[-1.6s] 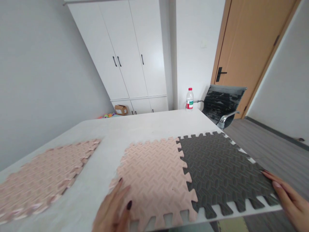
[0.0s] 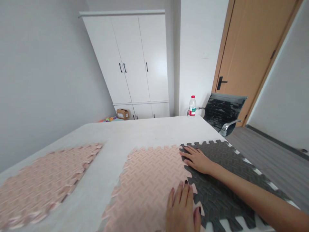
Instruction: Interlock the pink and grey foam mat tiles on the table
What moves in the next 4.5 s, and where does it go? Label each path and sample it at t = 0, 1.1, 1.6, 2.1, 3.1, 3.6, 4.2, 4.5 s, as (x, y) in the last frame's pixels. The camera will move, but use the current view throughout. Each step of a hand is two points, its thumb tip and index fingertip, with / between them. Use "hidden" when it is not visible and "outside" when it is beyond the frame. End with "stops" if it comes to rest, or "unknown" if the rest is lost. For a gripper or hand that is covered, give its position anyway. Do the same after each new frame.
pink foam mat tile: (48, 177) (48, 177) (90, 146) (124, 122) (196, 130) stops
left hand: (196, 208)/(192, 187) (138, 201)/(139, 182) unknown
right hand: (185, 161)/(180, 153) (203, 165)/(198, 149) (243, 174)/(236, 159) (227, 145)/(213, 142) (218, 133)/(220, 134) (217, 136)/(222, 137) (216, 137)/(218, 138) (215, 138)/(218, 138)

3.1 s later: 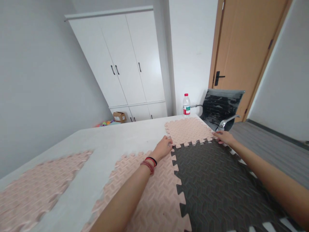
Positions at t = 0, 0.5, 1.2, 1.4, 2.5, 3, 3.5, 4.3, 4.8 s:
left hand: (174, 145)/(172, 144) (177, 147)/(173, 144) (179, 147)/(177, 142) (185, 144)/(181, 140) (191, 142)/(182, 140) (191, 141)/(182, 140) (192, 142)/(183, 140) (114, 161)/(114, 157) unknown
right hand: (212, 133)/(215, 133) (212, 136)/(217, 136) (210, 138)/(213, 138) (209, 139)/(213, 138) (202, 141)/(210, 136) (211, 140)/(212, 136) (215, 139)/(212, 135) (217, 139)/(214, 134) (217, 139)/(215, 135)

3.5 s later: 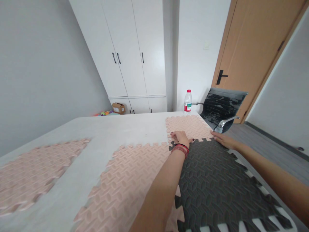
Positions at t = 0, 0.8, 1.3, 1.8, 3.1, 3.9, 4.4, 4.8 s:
pink foam mat tile: (36, 168) (36, 168) (34, 166) (31, 165) (149, 131) stops
left hand: (190, 138)/(181, 135) (112, 150)/(112, 147) unknown
right hand: (214, 137)/(211, 134) (216, 138)/(213, 133) (216, 138)/(214, 134) (216, 136)/(215, 132) (169, 139)/(168, 136) (166, 140)/(167, 138) (166, 140)/(166, 134) (165, 141)/(164, 136)

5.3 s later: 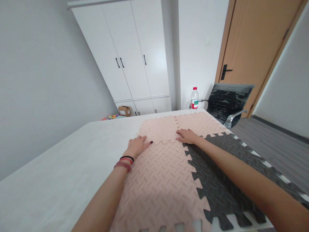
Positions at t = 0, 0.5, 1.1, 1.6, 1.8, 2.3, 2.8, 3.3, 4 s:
left hand: (151, 142)/(146, 138) (159, 142)/(148, 139) (165, 141)/(150, 139) (148, 144)/(144, 139) (150, 144)/(148, 137) (145, 145)/(144, 139) stops
right hand: (176, 138)/(177, 132) (166, 139)/(174, 133) (169, 140)/(175, 133) (163, 142)/(175, 132) (162, 142)/(175, 131) (172, 139)/(176, 134) (178, 124)/(177, 121) (177, 121)/(176, 119) (175, 118)/(173, 117)

